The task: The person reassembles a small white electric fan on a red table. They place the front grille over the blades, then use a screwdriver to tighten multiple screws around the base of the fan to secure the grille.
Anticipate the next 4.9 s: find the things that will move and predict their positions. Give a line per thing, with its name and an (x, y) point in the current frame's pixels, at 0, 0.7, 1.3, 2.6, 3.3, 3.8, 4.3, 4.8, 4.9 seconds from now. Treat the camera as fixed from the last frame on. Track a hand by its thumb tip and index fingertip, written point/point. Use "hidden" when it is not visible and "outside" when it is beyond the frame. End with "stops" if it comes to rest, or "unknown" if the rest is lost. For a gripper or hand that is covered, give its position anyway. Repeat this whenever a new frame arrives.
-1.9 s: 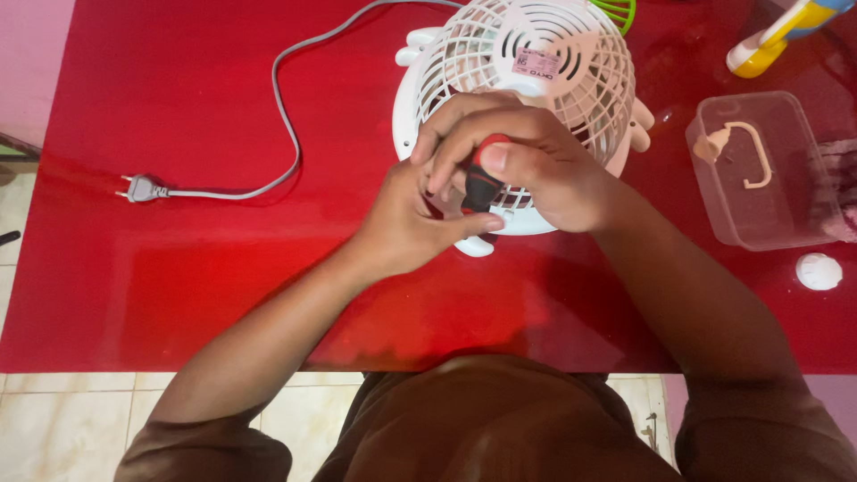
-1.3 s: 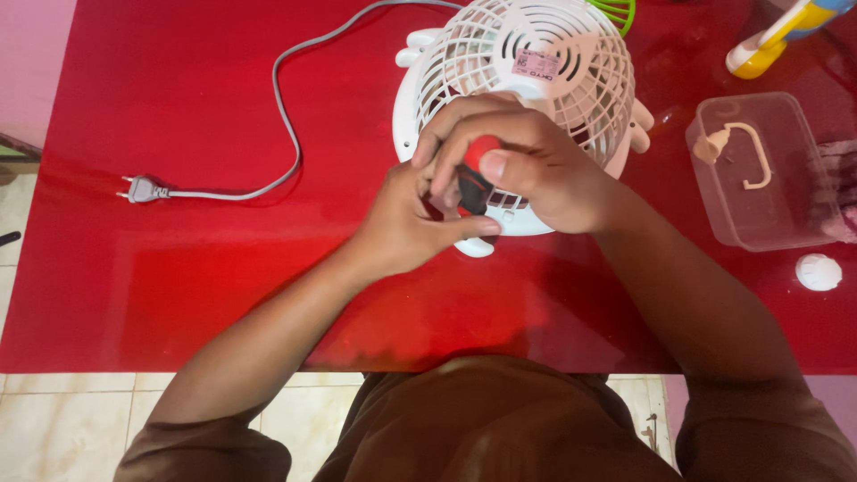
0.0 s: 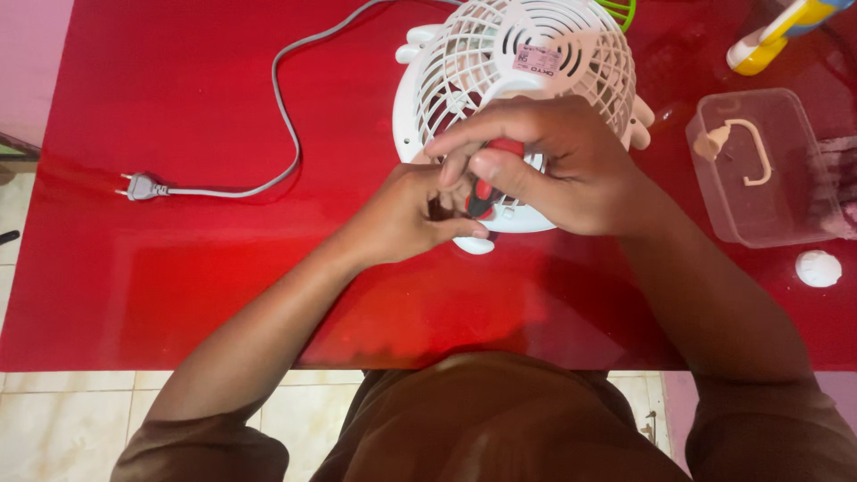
red and black screwdriver: (487, 187) (488, 182) (567, 119) (480, 184) (474, 183) (468, 188) (485, 182) (480, 179) (487, 173)
left hand: (480, 235)/(463, 213) (440, 176)/(425, 167) (437, 155)/(409, 81) (468, 236)/(463, 219) (474, 236)/(474, 205) (472, 238)/(472, 214) (479, 229)/(455, 211) (472, 235)/(449, 218) (477, 228)/(461, 213)
right hand: (484, 162)/(443, 156) (463, 214)/(474, 180) (535, 146)/(553, 124) (478, 214)/(484, 148) (477, 212)/(466, 148) (479, 214)/(461, 157) (473, 220)/(453, 175) (468, 220)/(450, 170) (468, 216)/(453, 159)

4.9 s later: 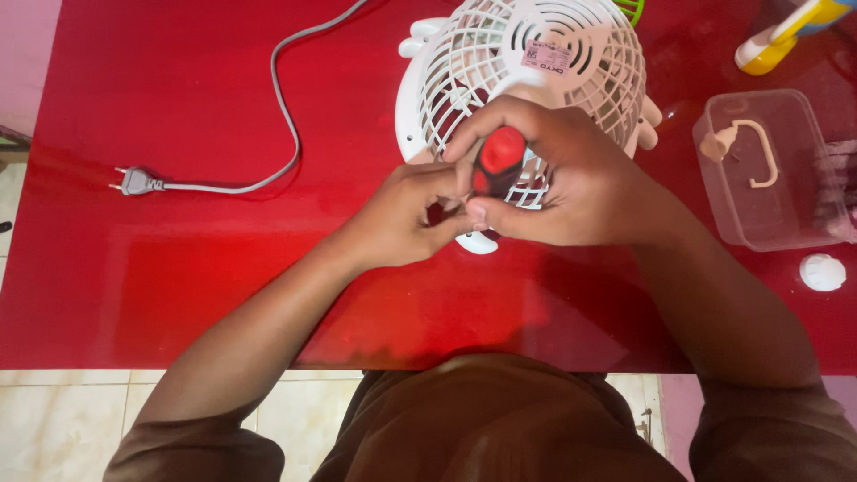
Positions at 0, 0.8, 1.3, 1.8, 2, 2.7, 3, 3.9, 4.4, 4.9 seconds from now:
white electric fan: (522, 103) (522, 103) (522, 103) (522, 103) (522, 103) (522, 103) (522, 103) (520, 106) (518, 121) (529, 123)
red and black screwdriver: (494, 170) (495, 177) (494, 175) (490, 172) (491, 173) (479, 175) (485, 173) (590, 83) (643, 76) (700, 88)
left hand: (482, 226)/(466, 211) (482, 241)/(465, 205) (482, 233)/(469, 205) (476, 229)/(464, 211) (471, 232)/(445, 214) (482, 237)/(480, 198) (482, 236)/(481, 198) (429, 128)/(419, 57) (422, 125)/(411, 100) (452, 176)/(439, 168)
right hand: (475, 215)/(461, 156) (468, 214)/(453, 160) (466, 212)/(451, 156) (471, 216)/(454, 159) (470, 213)/(455, 163) (473, 216)/(452, 165) (471, 217)/(451, 159) (554, 130)/(563, 65) (623, 113)/(630, 54) (615, 135)/(630, 77)

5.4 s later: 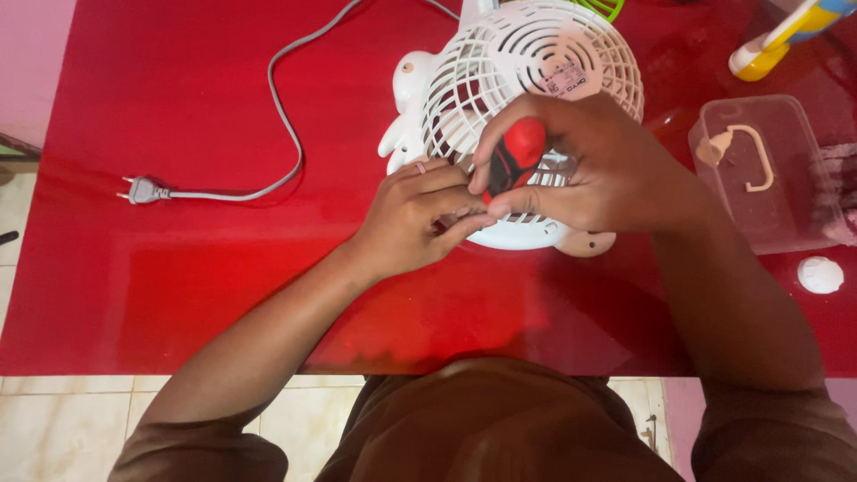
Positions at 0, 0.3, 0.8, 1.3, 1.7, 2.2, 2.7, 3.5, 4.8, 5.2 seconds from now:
red and black screwdriver: (509, 166) (503, 185) (501, 184) (500, 187) (511, 180) (499, 182) (507, 176) stops
left hand: (490, 226)/(478, 213) (489, 231)/(469, 217) (492, 228)/(474, 214) (493, 230)/(465, 218) (508, 217)/(486, 199) (505, 225)/(483, 185) (509, 222)/(479, 190) (487, 217)/(493, 163) (522, 212)/(498, 169) (510, 210)/(499, 177)
right hand: (497, 211)/(492, 166) (507, 222)/(488, 154) (528, 194)/(516, 161) (525, 199)/(501, 170) (516, 204)/(503, 183) (508, 206)/(480, 171) (499, 203)/(471, 177) (510, 189)/(460, 177) (523, 138)/(448, 177) (524, 140)/(442, 146)

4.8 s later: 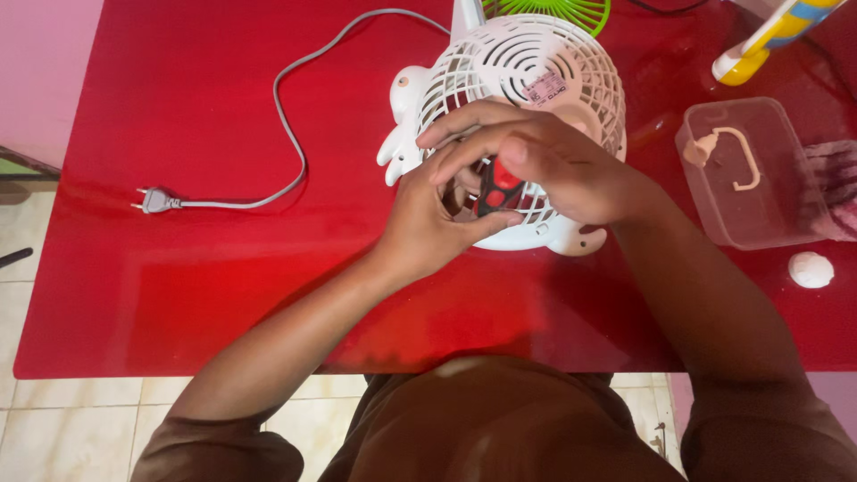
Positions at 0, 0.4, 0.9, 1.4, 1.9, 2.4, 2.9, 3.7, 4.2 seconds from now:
left hand: (516, 216)/(492, 176) (505, 215)/(492, 184) (501, 218)/(485, 188) (500, 220)/(493, 191) (507, 223)/(490, 178) (506, 227)/(468, 187) (498, 222)/(501, 195) (505, 217)/(478, 193) (495, 222)/(498, 196)
right hand: (512, 146)/(443, 184) (512, 147)/(436, 156) (514, 139)/(434, 152) (507, 138)/(426, 156) (504, 137)/(424, 160) (498, 151)/(433, 172) (505, 135)/(428, 167) (490, 149)/(430, 171) (495, 143)/(431, 169)

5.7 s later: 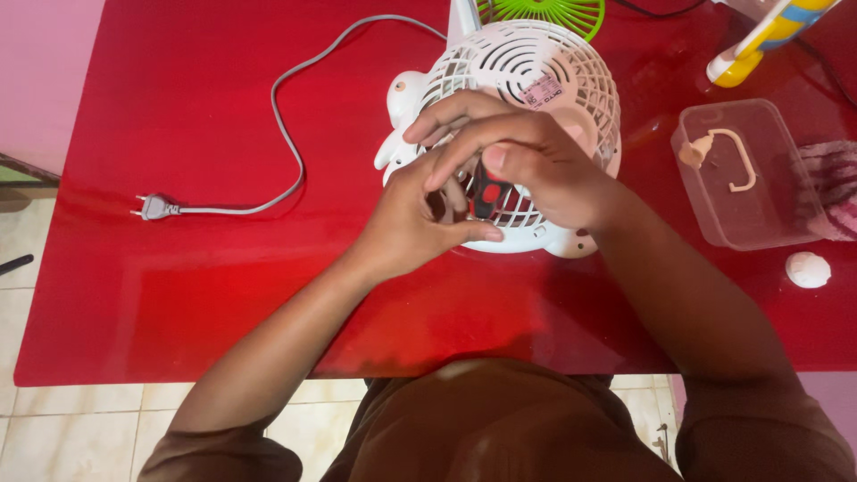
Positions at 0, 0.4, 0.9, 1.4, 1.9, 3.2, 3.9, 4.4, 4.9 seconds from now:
red and black screwdriver: (489, 187) (487, 180) (493, 176) (486, 178) (490, 174) (492, 177) (489, 174) (494, 171) (495, 170)
left hand: (494, 237)/(482, 169) (488, 219)/(456, 218) (489, 216)/(466, 214) (487, 219)/(458, 219) (491, 217)/(451, 220) (493, 226)/(459, 226) (488, 220)/(461, 221) (490, 218)/(469, 215) (492, 219)/(462, 219)
right hand: (489, 150)/(439, 187) (485, 177)/(454, 166) (520, 177)/(475, 155) (512, 166)/(476, 146) (484, 193)/(461, 171) (466, 204)/(449, 196) (469, 201)/(452, 190) stops

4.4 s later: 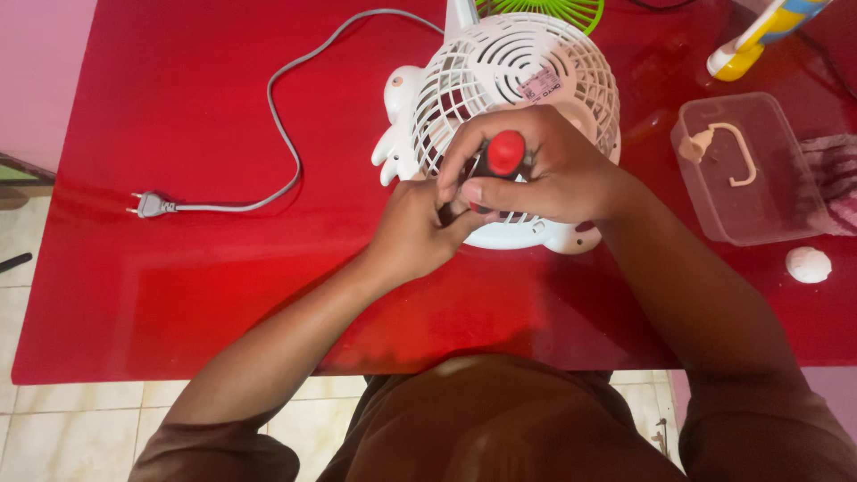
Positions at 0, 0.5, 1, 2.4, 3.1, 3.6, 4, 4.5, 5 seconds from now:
white electric fan: (509, 130) (509, 130) (509, 130) (509, 130) (509, 130) (517, 134) (538, 133) (533, 147) (521, 157)
red and black screwdriver: (494, 170) (496, 169) (497, 172) (496, 172) (487, 170) (529, 136) (533, 132) (497, 139) (487, 173)
left hand: (491, 218)/(470, 215) (493, 219)/(462, 219) (488, 218)/(461, 222) (494, 221)/(458, 219) (491, 240)/(447, 216) (394, 125)/(391, 159) (429, 157)/(407, 149) (420, 130)/(415, 126) (461, 239)/(449, 218)
right hand: (471, 195)/(455, 188) (468, 194)/(456, 186) (469, 198)/(452, 191) (469, 199)/(457, 190) (462, 202)/(449, 186) (509, 144)/(494, 144) (544, 118)/(510, 109) (489, 157)/(480, 119) (478, 207)/(460, 167)

